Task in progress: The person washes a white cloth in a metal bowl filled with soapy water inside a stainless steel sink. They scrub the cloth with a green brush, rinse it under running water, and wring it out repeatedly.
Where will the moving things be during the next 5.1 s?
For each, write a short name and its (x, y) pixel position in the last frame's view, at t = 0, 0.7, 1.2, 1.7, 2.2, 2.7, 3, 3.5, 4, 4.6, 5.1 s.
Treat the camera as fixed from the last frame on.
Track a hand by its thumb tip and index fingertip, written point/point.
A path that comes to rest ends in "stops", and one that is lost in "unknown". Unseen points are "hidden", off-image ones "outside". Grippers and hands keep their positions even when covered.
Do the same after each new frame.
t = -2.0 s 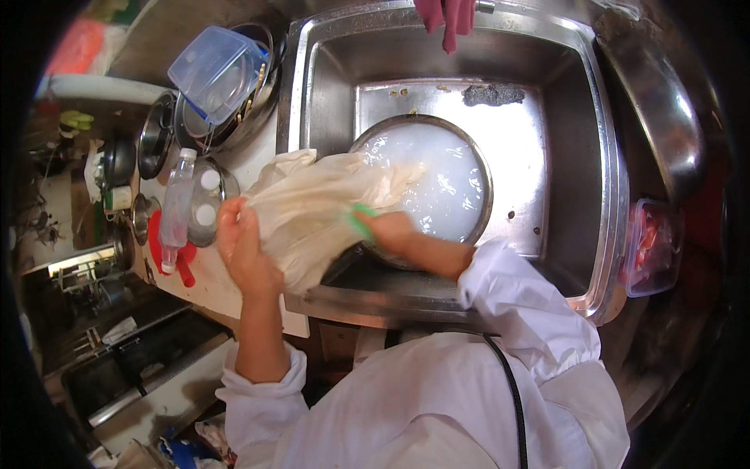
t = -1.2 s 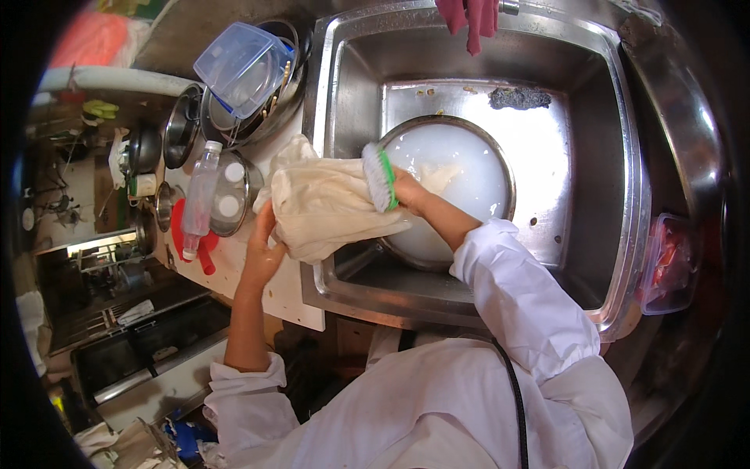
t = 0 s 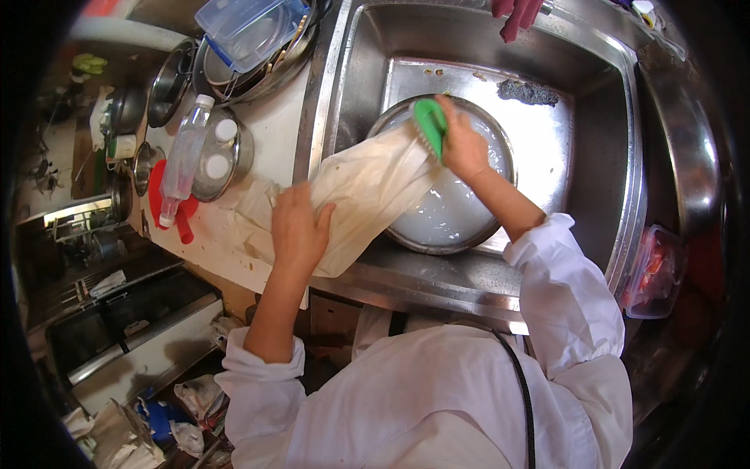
white cloth: (346, 199) (347, 214) (384, 175) (351, 214) (335, 216) (323, 224) (318, 224) (338, 228) (316, 202) (351, 207) (377, 190)
green scrub brush: (429, 129) (397, 174) (340, 196) (367, 174) (416, 169) (440, 170) (342, 189) (457, 154) (456, 133) (458, 169) (359, 212)
left hand: (323, 196)/(315, 184) (331, 177)/(334, 183) (308, 191)/(317, 188) (275, 206)/(285, 198) (219, 222)/(232, 213) (186, 238)/(200, 232) (191, 241)/(204, 233) (215, 261)/(219, 255) (189, 232)/(191, 219) (289, 267)/(290, 251) (321, 242)/(321, 235)
right hand: (448, 136)/(443, 105) (407, 185)/(396, 152) (381, 200)/(364, 163) (396, 194)/(381, 151) (418, 182)/(410, 147) (441, 178)/(435, 149) (385, 200)/(362, 157) (467, 164)/(467, 125) (460, 137)/(458, 134) (468, 183)/(454, 156) (396, 213)/(373, 183)

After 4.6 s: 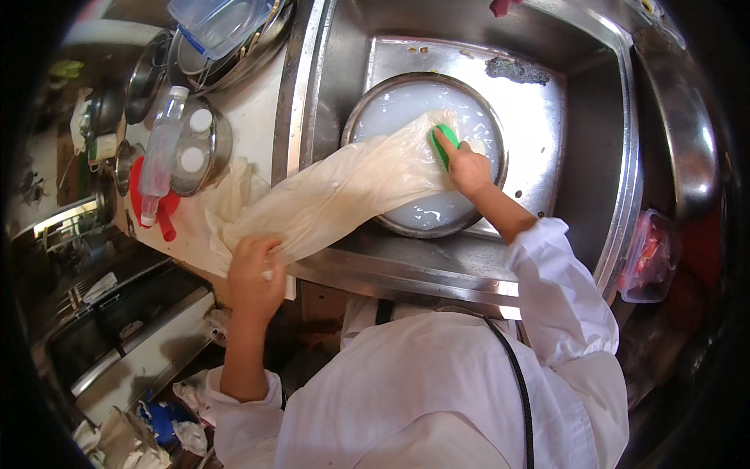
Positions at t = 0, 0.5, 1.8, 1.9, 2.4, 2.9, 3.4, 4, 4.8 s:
white cloth: (334, 193) (359, 175) (336, 208) (322, 185) (350, 215) (335, 185) (344, 190) (356, 166) (341, 172)
green scrub brush: (445, 149) (343, 197) (406, 133) (428, 101) (462, 162) (459, 142) (438, 139) (325, 202) (313, 223)
left hand: (272, 260)/(272, 244) (303, 233)/(302, 226) (251, 269)/(254, 256) (224, 247)/(226, 231) (296, 257)/(287, 245) (247, 178)/(245, 179) (285, 180)/(296, 180) (265, 179)/(279, 171) (239, 180)/(254, 167)
right hand: (456, 164)/(441, 136) (382, 197)/(356, 167) (408, 133)/(404, 126) (430, 103)/(426, 96) (474, 159)/(469, 125) (467, 147)/(453, 126) (443, 150)/(434, 126) (368, 194)/(347, 157) (360, 208)/(326, 175)

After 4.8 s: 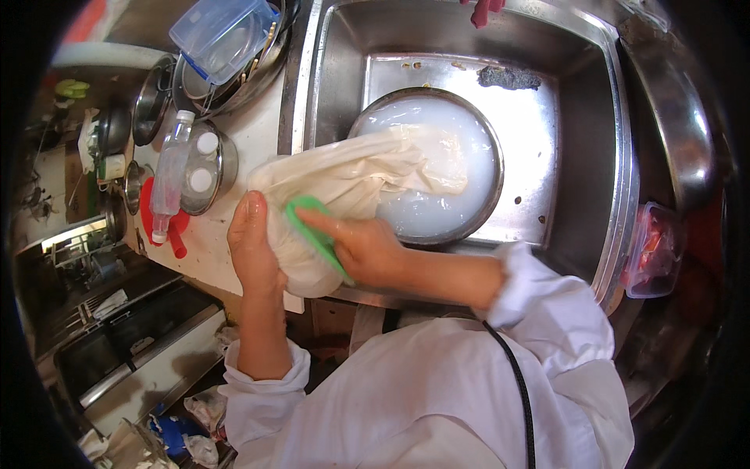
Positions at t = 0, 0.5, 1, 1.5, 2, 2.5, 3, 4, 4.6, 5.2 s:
white cloth: (340, 188) (321, 196) (335, 205) (328, 209) (317, 216) (324, 221) (318, 235) (336, 213) (289, 247) (278, 243)
green scrub brush: (316, 237) (432, 151) (425, 165) (374, 195) (368, 189) (431, 176) (395, 175) (306, 230) (414, 174) (436, 173)
left hand: (245, 199)/(259, 186) (257, 204)/(247, 192) (321, 240)/(316, 235) (280, 193)/(285, 196) (257, 202)/(264, 204) (269, 243)/(257, 232) (272, 269)/(272, 263) (219, 282)/(211, 289) (164, 282)/(156, 290) (169, 274)/(163, 278)
right hand: (361, 222)/(327, 191) (443, 165)/(427, 146) (437, 161)/(426, 153) (388, 206)/(364, 181) (365, 203)/(351, 180) (441, 179)/(429, 166) (395, 188)/(378, 164) (354, 215)/(328, 186) (421, 185)/(407, 160) (438, 170)/(431, 174)

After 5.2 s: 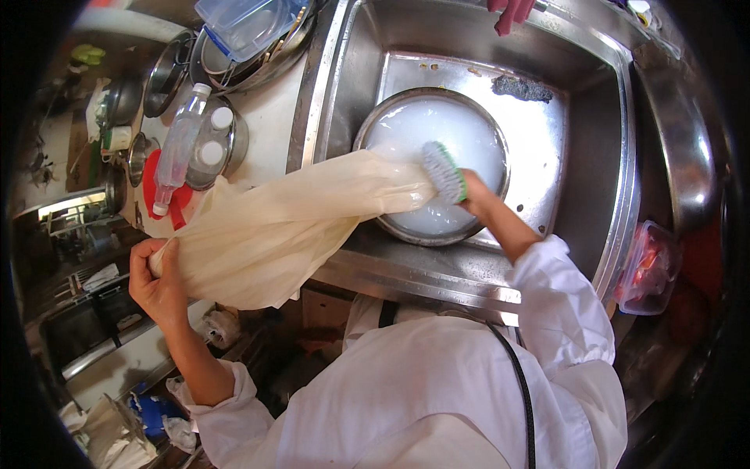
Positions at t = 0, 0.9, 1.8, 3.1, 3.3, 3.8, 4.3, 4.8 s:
white cloth: (285, 223) (336, 193) (356, 200) (315, 207) (381, 183) (322, 202) (331, 197) (352, 199)
green scrub brush: (444, 172) (448, 153) (365, 162) (445, 178) (464, 154) (415, 139) (438, 158) (427, 181)
left hand: (170, 243)/(162, 246) (280, 163)/(275, 153) (334, 197)/(330, 177) (405, 155)/(392, 150) (404, 120)/(407, 113) (401, 141)/(411, 132) (381, 162)/(395, 162) (293, 177)/(305, 186)
right hand: (446, 170)/(439, 174) (459, 165)/(446, 142) (398, 164)/(379, 133) (442, 181)/(439, 187) (463, 159)/(457, 157) (433, 145)/(423, 109) (447, 165)/(440, 139) (426, 188)/(427, 189)

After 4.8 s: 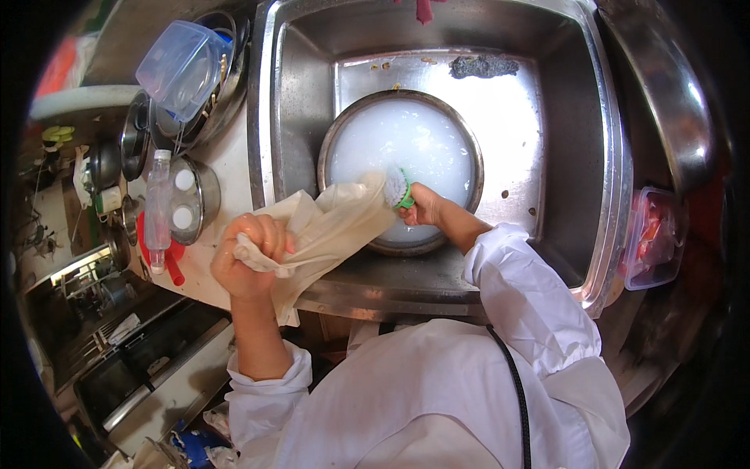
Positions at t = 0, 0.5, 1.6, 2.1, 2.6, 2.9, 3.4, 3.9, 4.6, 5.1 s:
white cloth: (316, 232) (286, 237) (289, 237) (298, 239) (331, 215) (343, 196) (398, 136) (410, 150) (426, 182) (404, 179)
green scrub brush: (398, 189) (378, 195) (366, 179) (413, 188) (468, 133) (513, 107) (579, 105) (430, 180) (476, 136) (501, 121)
left hand: (242, 239)/(256, 244) (362, 163)/(369, 177) (322, 188)/(334, 179) (363, 167)/(382, 169) (309, 273)/(289, 234) (283, 241)/(280, 226) (346, 99)/(360, 104) (402, 205)/(393, 165) (396, 134)/(397, 123) (386, 152)/(411, 161)
right hand: (399, 195)/(400, 197) (368, 193)/(355, 195) (376, 178)/(360, 143) (403, 174)/(391, 161) (453, 126)/(439, 129) (491, 100)/(478, 97) (559, 92)/(541, 88) (433, 178)/(429, 147) (463, 130)/(441, 136) (500, 109)/(496, 115)

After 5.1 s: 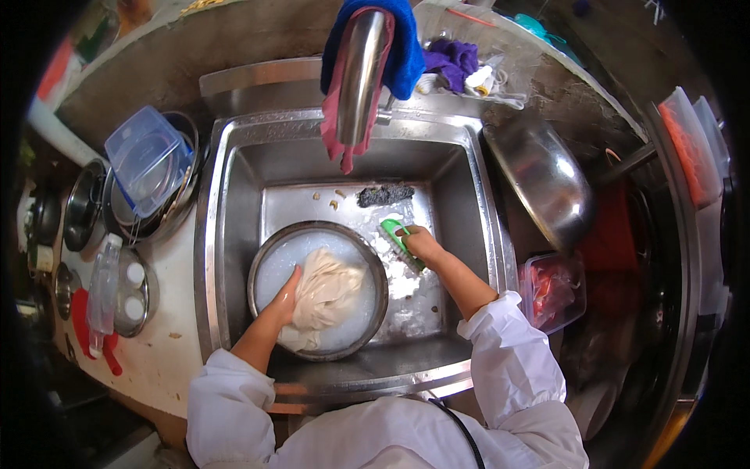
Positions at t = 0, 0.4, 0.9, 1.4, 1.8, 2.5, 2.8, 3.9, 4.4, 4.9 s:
white cloth: (322, 295) (316, 292) (303, 289) (321, 288) (345, 285) (340, 289) stops
green scrub brush: (400, 240) (492, 85) stops
round metal washing bowl: (318, 290) (318, 290) (318, 290) (342, 287) stops
steel wool scourer: (386, 195) (386, 195) (386, 195) (386, 195) (386, 195) (386, 195) (386, 195) (380, 200) (410, 225) (436, 113)
small food scraps: (335, 199) (335, 199) (335, 199) (335, 199) (335, 199) (335, 199) (345, 201) (289, 277) (312, 271) (308, 269)
left hand: (307, 272)/(327, 280) (311, 288)/(320, 292) (297, 287)/(305, 290) (332, 308)/(327, 289) (371, 309)/(366, 292) (324, 218)/(311, 188) (338, 212)/(338, 193) (277, 286)/(274, 275) (298, 282)/(297, 270) (295, 277)/(294, 267)
right hand: (399, 231)/(395, 236) (499, 79)/(489, 75) (386, 255)/(395, 246) (401, 266)/(406, 260) (375, 274)/(379, 251) unknown

